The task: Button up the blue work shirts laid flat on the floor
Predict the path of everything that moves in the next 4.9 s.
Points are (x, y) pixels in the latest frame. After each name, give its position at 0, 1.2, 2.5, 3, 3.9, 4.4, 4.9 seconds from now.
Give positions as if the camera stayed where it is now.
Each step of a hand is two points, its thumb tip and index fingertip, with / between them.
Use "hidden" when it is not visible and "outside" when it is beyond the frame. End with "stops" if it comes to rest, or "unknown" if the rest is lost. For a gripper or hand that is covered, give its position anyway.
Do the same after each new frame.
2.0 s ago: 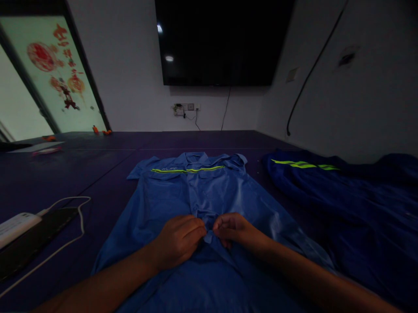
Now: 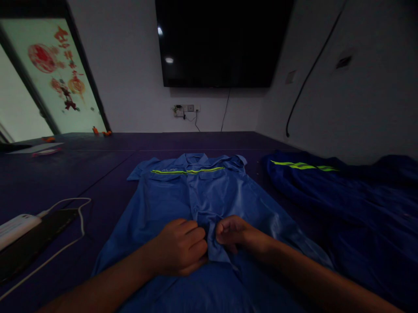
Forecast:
light blue work shirt with neon stripe: (199, 223) (197, 217) (197, 210) hidden hidden outside outside
left hand: (210, 261)/(199, 253) (174, 177)/(168, 169) (156, 165)/(154, 164) unknown
right hand: (216, 240)/(220, 244) (215, 176)/(217, 166) (238, 165)/(237, 164) unknown

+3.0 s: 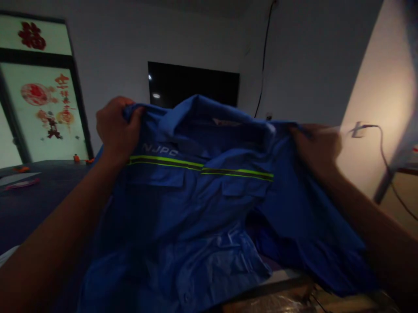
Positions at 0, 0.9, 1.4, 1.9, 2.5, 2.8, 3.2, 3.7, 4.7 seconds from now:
light blue work shirt with neon stripe: (196, 213) (414, 294) (299, 199) (294, 208) (288, 218) stops
left hand: (143, 110)/(134, 109) (244, 192)/(229, 193) (251, 152)/(247, 151) (203, 185)/(203, 184) (196, 214)/(196, 217) (176, 209)/(170, 221) (166, 208)/(162, 221) (167, 209)/(163, 221) (169, 207)/(166, 222)

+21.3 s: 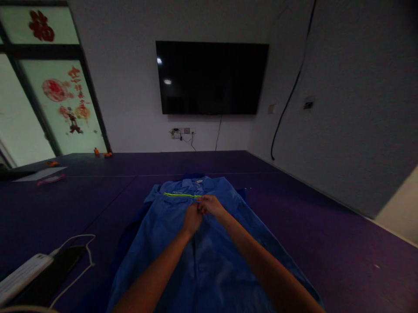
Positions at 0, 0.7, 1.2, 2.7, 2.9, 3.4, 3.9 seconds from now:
light blue work shirt with neon stripe: (199, 243) (197, 224) stops
left hand: (202, 211)/(205, 213) (195, 200)/(193, 199) (196, 201)/(195, 201) (193, 196)/(196, 198) stops

